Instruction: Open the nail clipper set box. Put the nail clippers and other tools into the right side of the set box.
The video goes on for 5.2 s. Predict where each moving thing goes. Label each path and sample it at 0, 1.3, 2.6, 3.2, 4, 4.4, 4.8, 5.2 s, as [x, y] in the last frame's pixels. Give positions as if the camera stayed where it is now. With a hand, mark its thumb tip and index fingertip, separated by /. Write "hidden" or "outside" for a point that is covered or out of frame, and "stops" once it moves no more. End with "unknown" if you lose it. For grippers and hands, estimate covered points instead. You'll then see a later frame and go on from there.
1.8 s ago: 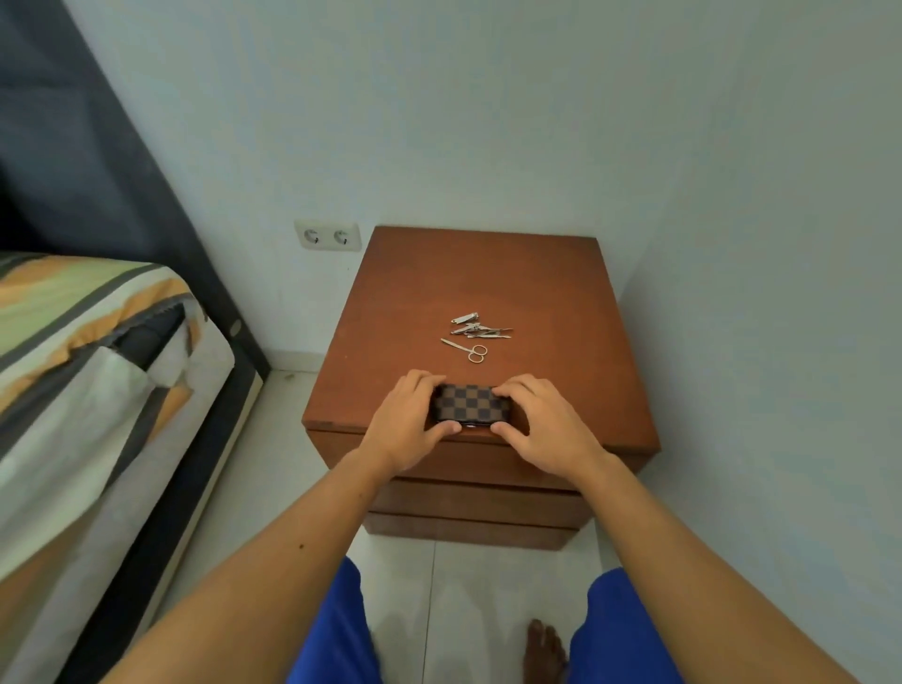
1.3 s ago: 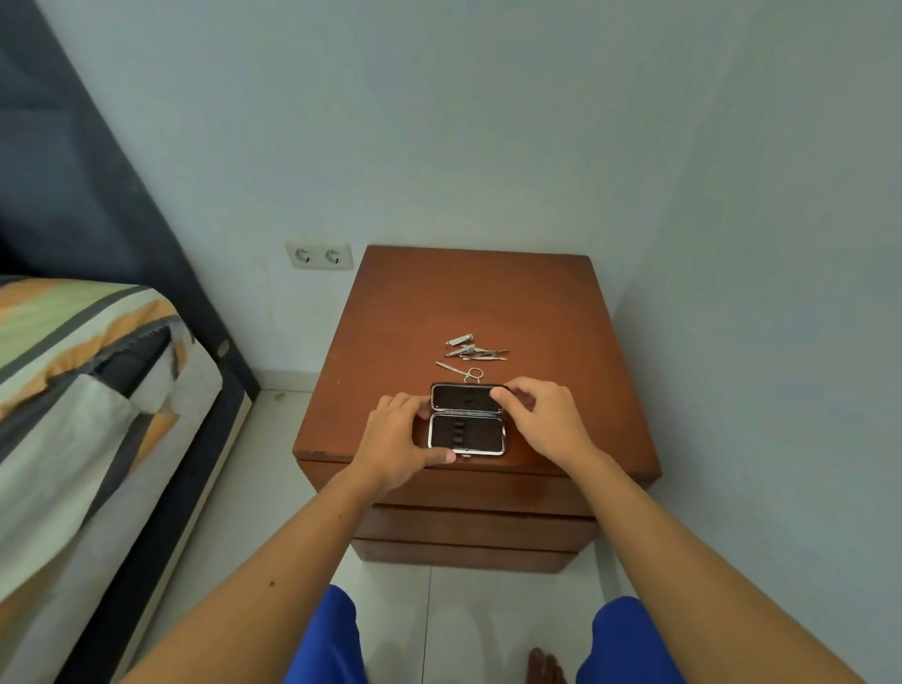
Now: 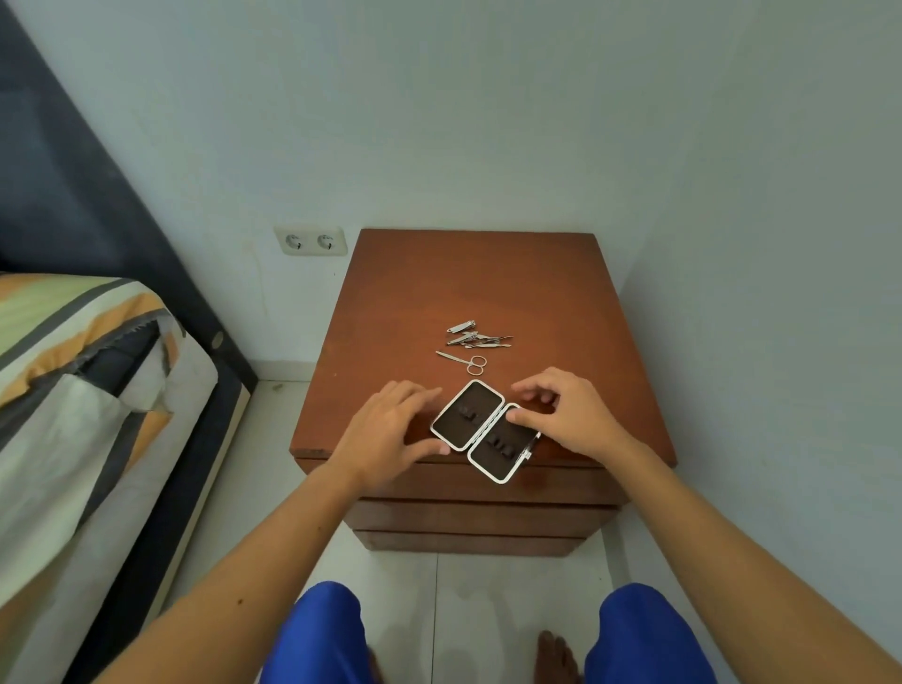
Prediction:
checkered manicure case: [486, 430] [482, 412] stops
small silver nail clipper: [461, 338] [461, 338] [477, 349] [499, 396] [493, 410] [491, 412] stops
right hand: [507, 417]/[511, 391] [519, 459]/[505, 377] [490, 352]/[491, 344] [503, 391]/[494, 385] [496, 409]/[489, 392] [492, 434]/[486, 401] [489, 359]/[487, 349] [466, 326]/[467, 319]

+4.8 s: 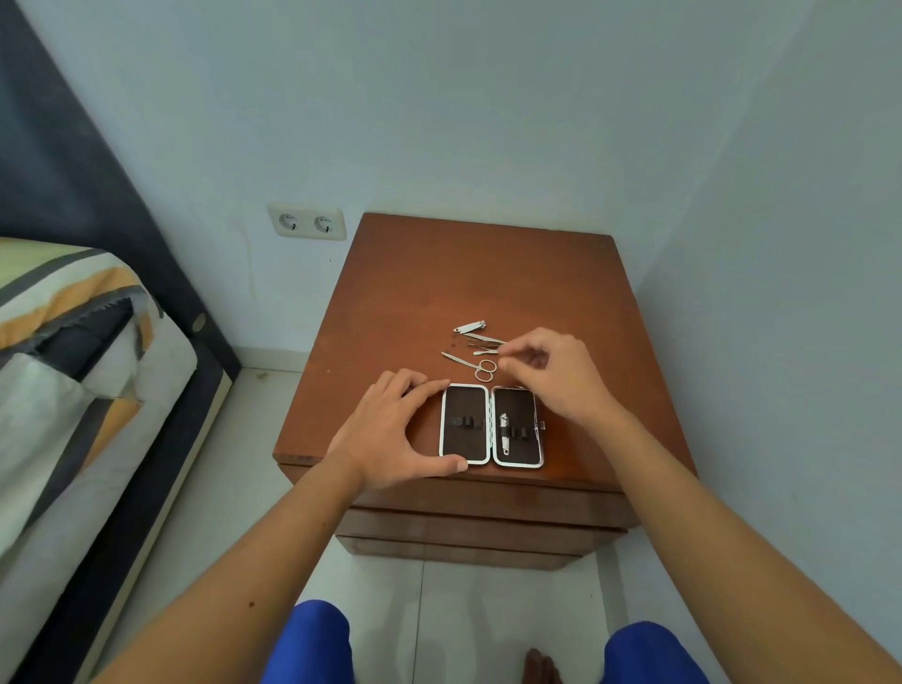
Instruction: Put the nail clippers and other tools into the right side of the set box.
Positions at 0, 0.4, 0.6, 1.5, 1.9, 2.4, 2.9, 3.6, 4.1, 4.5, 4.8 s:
wide silver nail clipper: [469, 327] [468, 327] [471, 322] [520, 406] [521, 419] [523, 435] stops
small silver scissors: [472, 365] [472, 365] [472, 365] [472, 365] [472, 365] [472, 365] [472, 365] [472, 364] [506, 362] [519, 396] [517, 397]
right hand: [502, 365]/[500, 354] [476, 326]/[477, 318] [479, 324]/[480, 321] [523, 400]/[515, 389] [522, 414]/[513, 402] [524, 455]/[518, 420] [520, 368]/[517, 354] [477, 375]/[484, 359] [514, 359]/[509, 336] [520, 382]/[516, 370] [518, 383]/[513, 371]

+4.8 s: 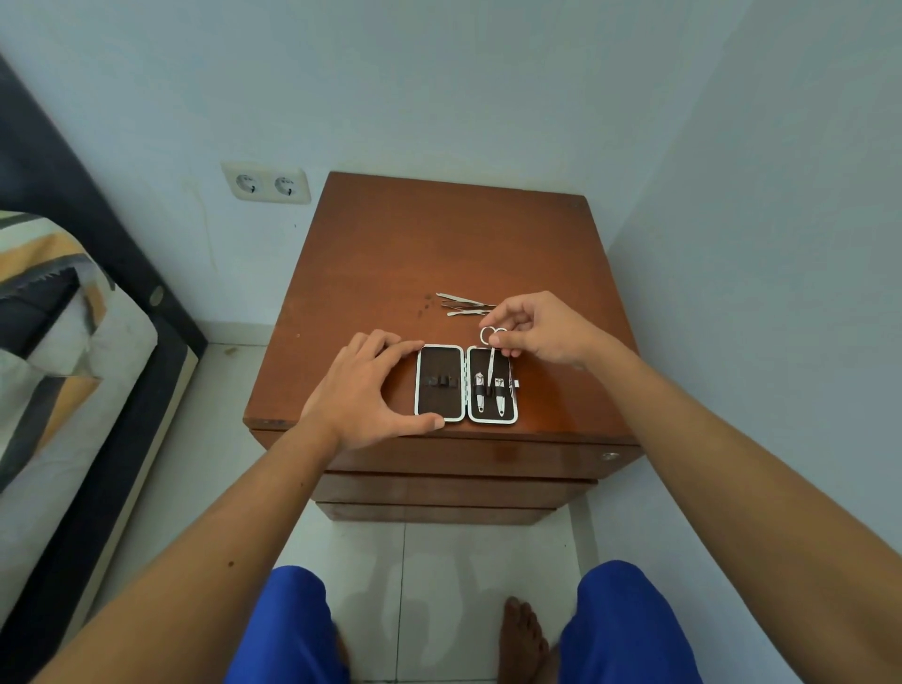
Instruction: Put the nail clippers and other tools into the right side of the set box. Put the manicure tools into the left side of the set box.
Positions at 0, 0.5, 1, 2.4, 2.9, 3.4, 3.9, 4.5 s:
small silver scissors: [492, 357] [492, 359] [489, 377] [489, 385] stops
silver tweezers: [469, 307] [469, 307] [469, 307] [466, 308] [470, 306] [464, 290] [453, 318] [449, 348]
right hand: [492, 343]/[487, 331] [494, 342]/[486, 333] [481, 379]/[480, 342] [482, 314]/[482, 311] [484, 307]/[477, 307] [484, 297]/[480, 282] [459, 308]/[463, 293] [448, 330]/[455, 322]

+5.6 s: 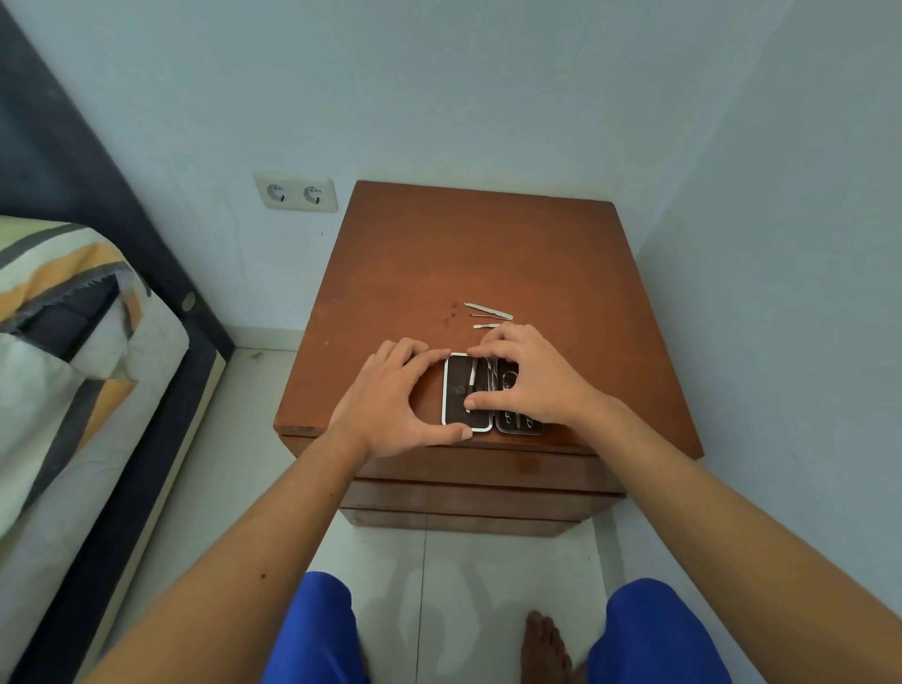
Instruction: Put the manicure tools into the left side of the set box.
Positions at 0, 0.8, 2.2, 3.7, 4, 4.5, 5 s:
silver cuticle pusher: [490, 326] [490, 326] [458, 356] [454, 384] [453, 387] stops
right hand: [466, 402]/[468, 352] [469, 415]/[465, 370] [459, 352]/[457, 329] [454, 372]/[449, 350] [451, 389]/[450, 369] [450, 418]/[453, 385] [485, 318]/[483, 318]

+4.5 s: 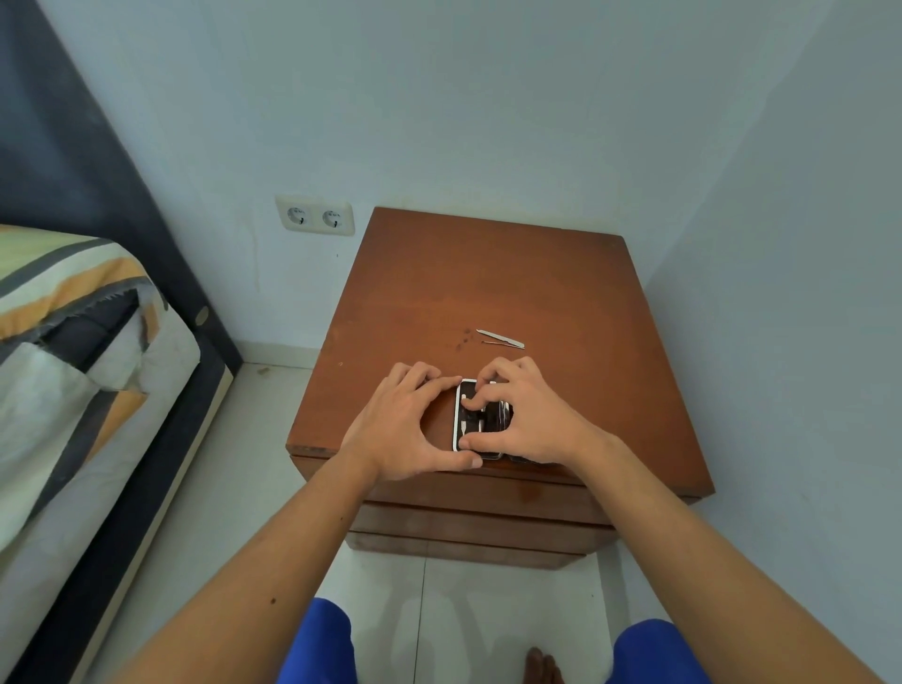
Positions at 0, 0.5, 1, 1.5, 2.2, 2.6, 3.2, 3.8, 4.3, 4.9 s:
thin metal ear pick: [499, 344] [499, 344] [495, 352] [485, 398] [476, 380] [473, 387] [472, 390] [472, 400] [472, 417] [473, 424]
right hand: [462, 444]/[465, 412] [498, 346]/[495, 345] [502, 344]/[499, 350] [482, 387]/[485, 395] [466, 392]/[470, 359] [465, 390]/[468, 367] [470, 392]/[468, 368] [472, 400]/[468, 375] [469, 429]/[474, 387] [502, 353]/[502, 343]

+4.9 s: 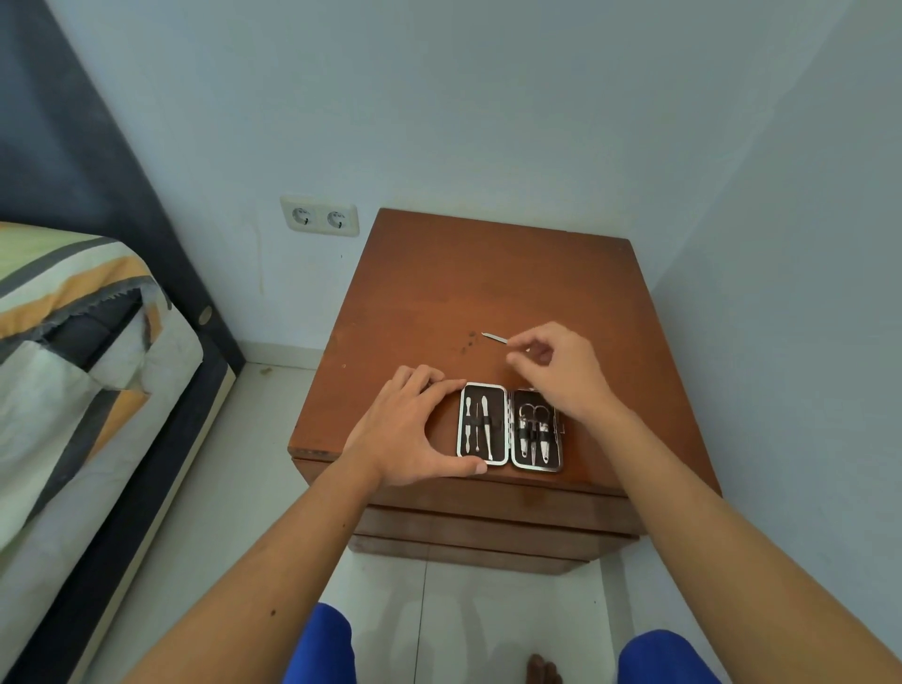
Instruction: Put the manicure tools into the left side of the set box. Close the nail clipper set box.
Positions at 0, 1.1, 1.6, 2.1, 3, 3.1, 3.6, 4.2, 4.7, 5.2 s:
checkered manicure case: [509, 427] [509, 426] [509, 426] [509, 427] [506, 425] [506, 425] [509, 426] [523, 398] [518, 383] [511, 407]
flat metal nail file: [502, 340] [533, 341] [531, 342] [508, 396] [505, 430] [506, 432] [524, 424] [524, 424] hidden hidden
left hand: [486, 465]/[464, 377] [486, 464]/[464, 377] [484, 464]/[463, 378] [484, 465]/[463, 379] [485, 465]/[464, 379] [485, 465]/[464, 380] [485, 464]/[463, 378] [488, 462]/[466, 383] [488, 463]/[468, 385] [482, 434]/[465, 384]
right hand: [507, 356]/[507, 347] [545, 348]/[540, 336] [549, 337]/[543, 327] [505, 379]/[516, 365] [495, 437]/[497, 405] [495, 441]/[497, 409] [562, 426]/[564, 416] [561, 374]/[550, 362] [536, 362]/[524, 356] [520, 438]/[516, 389]

